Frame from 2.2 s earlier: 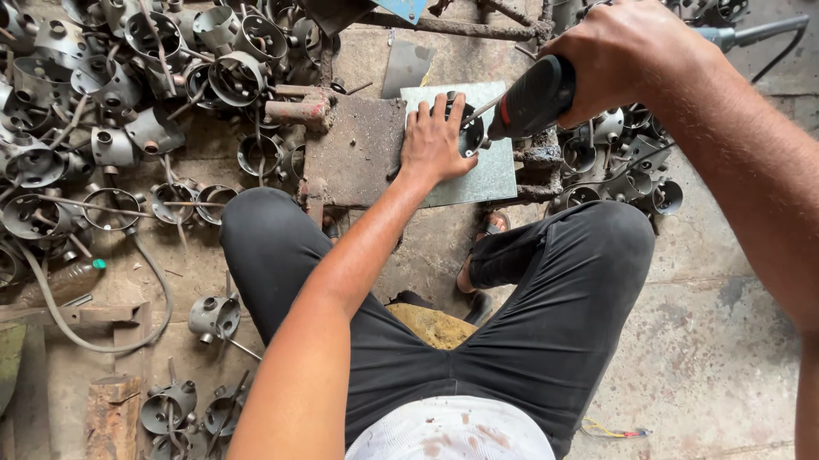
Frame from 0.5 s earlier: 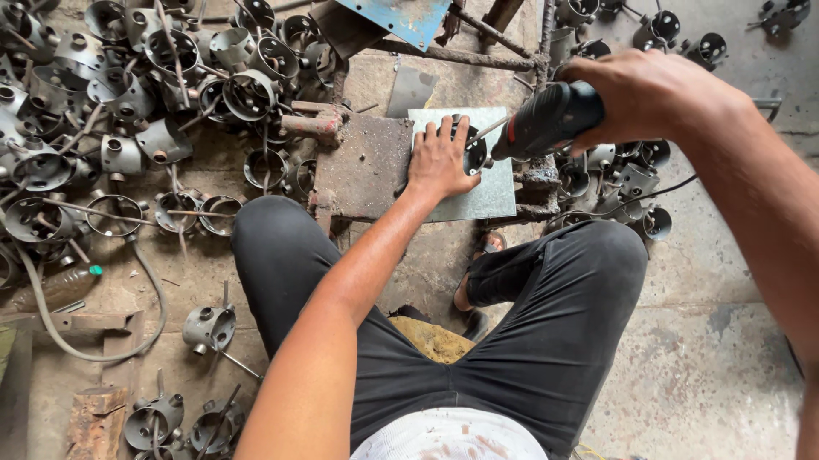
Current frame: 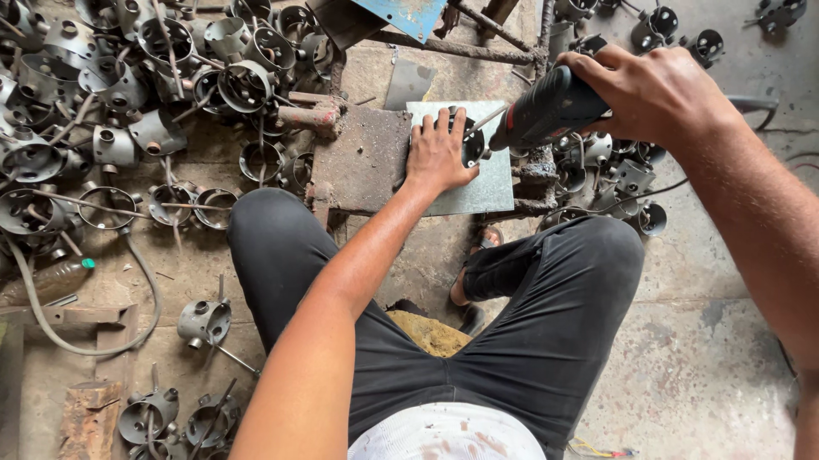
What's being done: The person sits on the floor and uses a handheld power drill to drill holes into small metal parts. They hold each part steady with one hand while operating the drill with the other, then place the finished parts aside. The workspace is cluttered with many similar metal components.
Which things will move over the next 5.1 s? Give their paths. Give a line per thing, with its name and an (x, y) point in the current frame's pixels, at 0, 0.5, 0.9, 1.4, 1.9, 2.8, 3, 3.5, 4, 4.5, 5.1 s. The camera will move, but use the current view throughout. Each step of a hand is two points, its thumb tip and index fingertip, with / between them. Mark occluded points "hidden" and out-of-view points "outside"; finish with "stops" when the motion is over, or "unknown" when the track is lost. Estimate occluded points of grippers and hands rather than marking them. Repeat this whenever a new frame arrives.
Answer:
black and teal corded power drill: (553, 106) (548, 108) (547, 106) (544, 90) (543, 92) (608, 74) (603, 117) (567, 182) (567, 187) (560, 118) (560, 112)
left hand: (473, 172)/(455, 108) (476, 171)/(456, 108) (477, 171)/(457, 107) (480, 163)/(449, 100) (480, 164)/(450, 102) (466, 183)/(478, 122) (482, 160)/(461, 106) (480, 173)/(473, 124) (478, 173)/(472, 123) (479, 174)/(474, 125) (469, 141)/(459, 117)
right hand: (582, 139)/(565, 54) (572, 141)/(572, 93) (567, 139)/(565, 88) (553, 122)/(568, 85) (554, 126)/(568, 83) (617, 115)/(641, 55) (604, 149)/(629, 112) (576, 213)/(601, 166) (574, 218)/(596, 171) (579, 153)/(584, 104) (581, 144)/(590, 86)

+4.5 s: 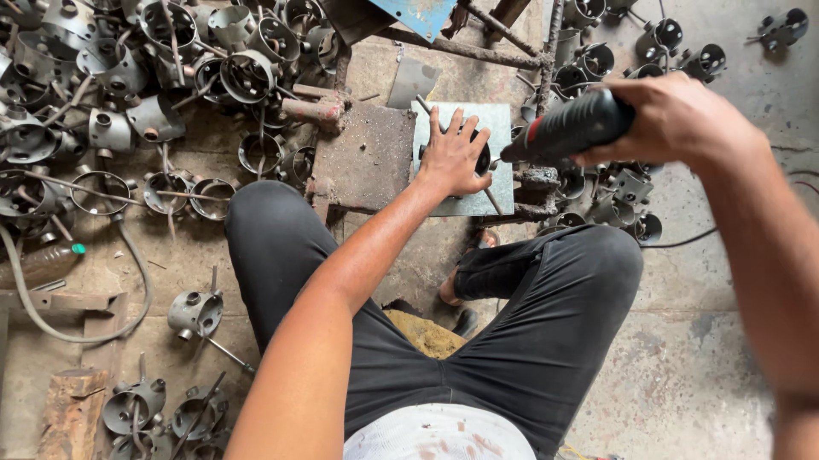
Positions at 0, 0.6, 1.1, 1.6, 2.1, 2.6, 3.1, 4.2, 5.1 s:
black and teal corded power drill: (575, 128) (574, 122) (562, 124) (561, 126) (560, 129) (563, 131) (561, 130) (561, 126) (559, 123)
left hand: (486, 179)/(484, 128) (478, 144)/(469, 119) (482, 157)/(480, 122) (483, 191)/(480, 132) (482, 189)/(477, 132) (479, 208)/(476, 130) (482, 203)/(475, 130) (483, 201)/(477, 127) (485, 200)/(473, 123)
right hand: (592, 165)/(600, 116) (594, 156)/(606, 98) (581, 158)/(586, 105) (579, 158)/(580, 113) (579, 163)/(578, 113) (581, 164)/(579, 108) (574, 169)/(579, 113) (574, 161)/(582, 113) (578, 151)/(573, 108)

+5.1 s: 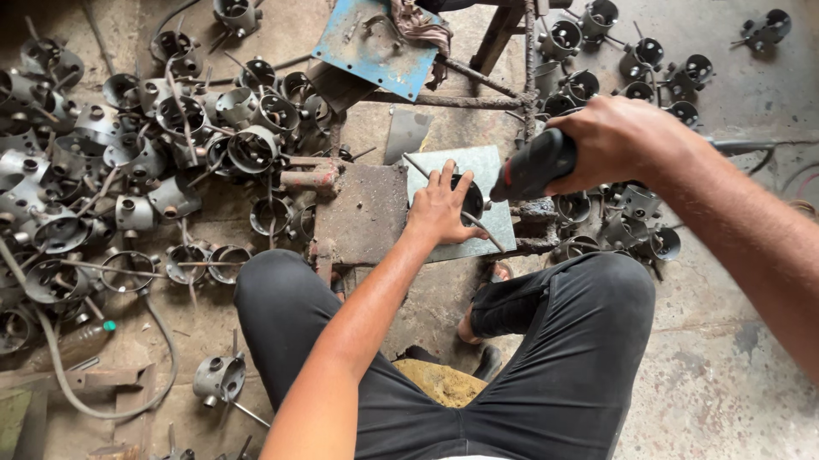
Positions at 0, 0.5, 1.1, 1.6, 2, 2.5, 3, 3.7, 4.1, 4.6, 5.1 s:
right hand: (561, 188)/(550, 148) (559, 195)/(555, 155) (560, 189)/(553, 149) (562, 195)/(553, 155) (565, 187)/(561, 148) (560, 189)/(555, 148) (560, 188)/(550, 145) (589, 179)/(535, 119) (560, 205)/(541, 127) (556, 191)/(544, 132) (563, 193)/(551, 129)

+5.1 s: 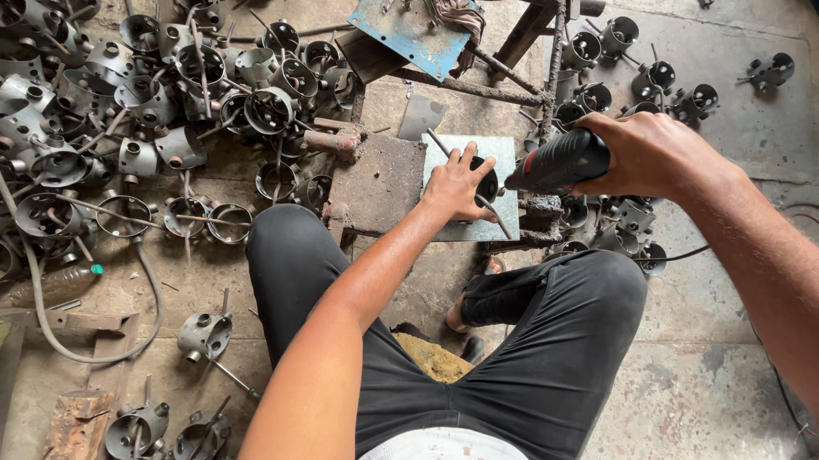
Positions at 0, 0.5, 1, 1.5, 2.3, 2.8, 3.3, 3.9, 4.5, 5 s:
black and teal corded power drill: (564, 161) (595, 151) (598, 161) (578, 199) (584, 181) (563, 159) (559, 153) (567, 156) (550, 158) (550, 154)
left hand: (494, 225)/(490, 158) (484, 228)/(494, 165) (475, 218)/(487, 169) (480, 209)/(492, 171) (483, 215)/(494, 178) (480, 220)/(490, 174) (482, 217)/(489, 165) (485, 215)/(488, 159) (483, 211)/(480, 157) (471, 217)/(473, 161)
right hand: (581, 188)/(578, 126) (622, 185)/(628, 117) (618, 191)/(637, 130) (597, 232)/(622, 171) (599, 218)/(621, 152) (576, 190)/(580, 130) (573, 187)/(586, 123) (592, 195)/(561, 128) (575, 178)/(573, 132) (575, 179)/(571, 134)

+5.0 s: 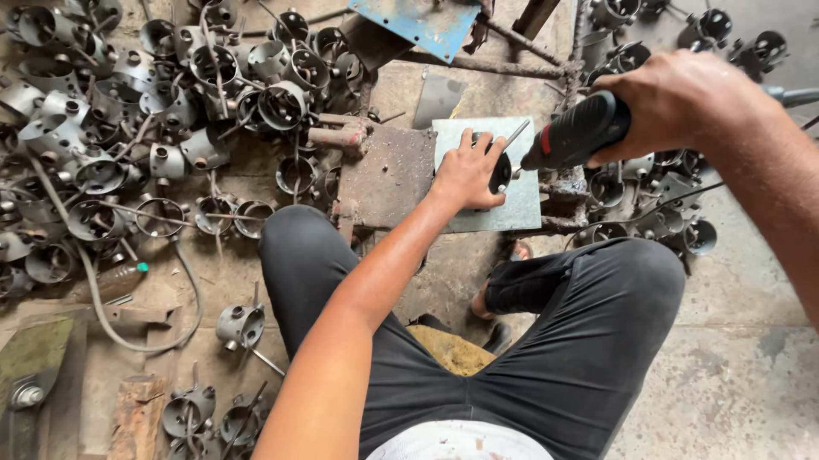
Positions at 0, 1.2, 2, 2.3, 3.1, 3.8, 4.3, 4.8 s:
right hand: (610, 159)/(606, 108) (599, 161)/(606, 114) (598, 156)/(603, 110) (600, 157)/(605, 110) (605, 156)/(607, 110) (596, 154)/(593, 110) stops

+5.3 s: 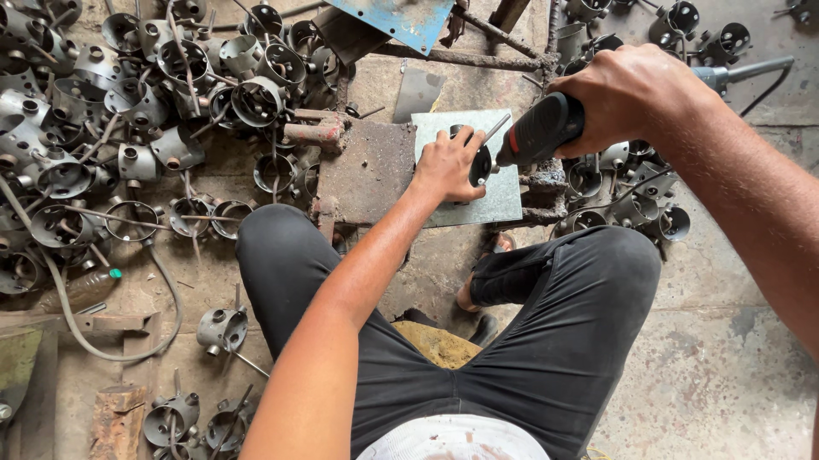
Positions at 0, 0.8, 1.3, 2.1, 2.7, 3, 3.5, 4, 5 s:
black and teal corded power drill: (545, 129) (553, 130) (556, 125) (550, 128) (554, 130) (559, 132) (626, 120) (579, 170) (549, 149)
steel collar with nuts and a cross rod: (463, 160) (463, 160) (465, 160) (465, 159) (465, 160) (464, 160) (459, 153) (458, 146) (445, 155)
left hand: (479, 189)/(475, 132) (480, 191)/(477, 132) (481, 191)/(478, 131) (485, 190)/(478, 131) (483, 190)/(478, 132) (482, 191)/(478, 132) (475, 187)/(497, 141) (475, 184)/(483, 127) (472, 182)/(463, 125)
right hand: (567, 148)/(564, 101) (581, 166)/(559, 91) (592, 144)/(553, 75) (572, 157)/(569, 110) (578, 156)/(572, 108) (583, 161)/(576, 108) (650, 156)/(661, 92) (609, 202)/(609, 134) (571, 181)/(589, 131)

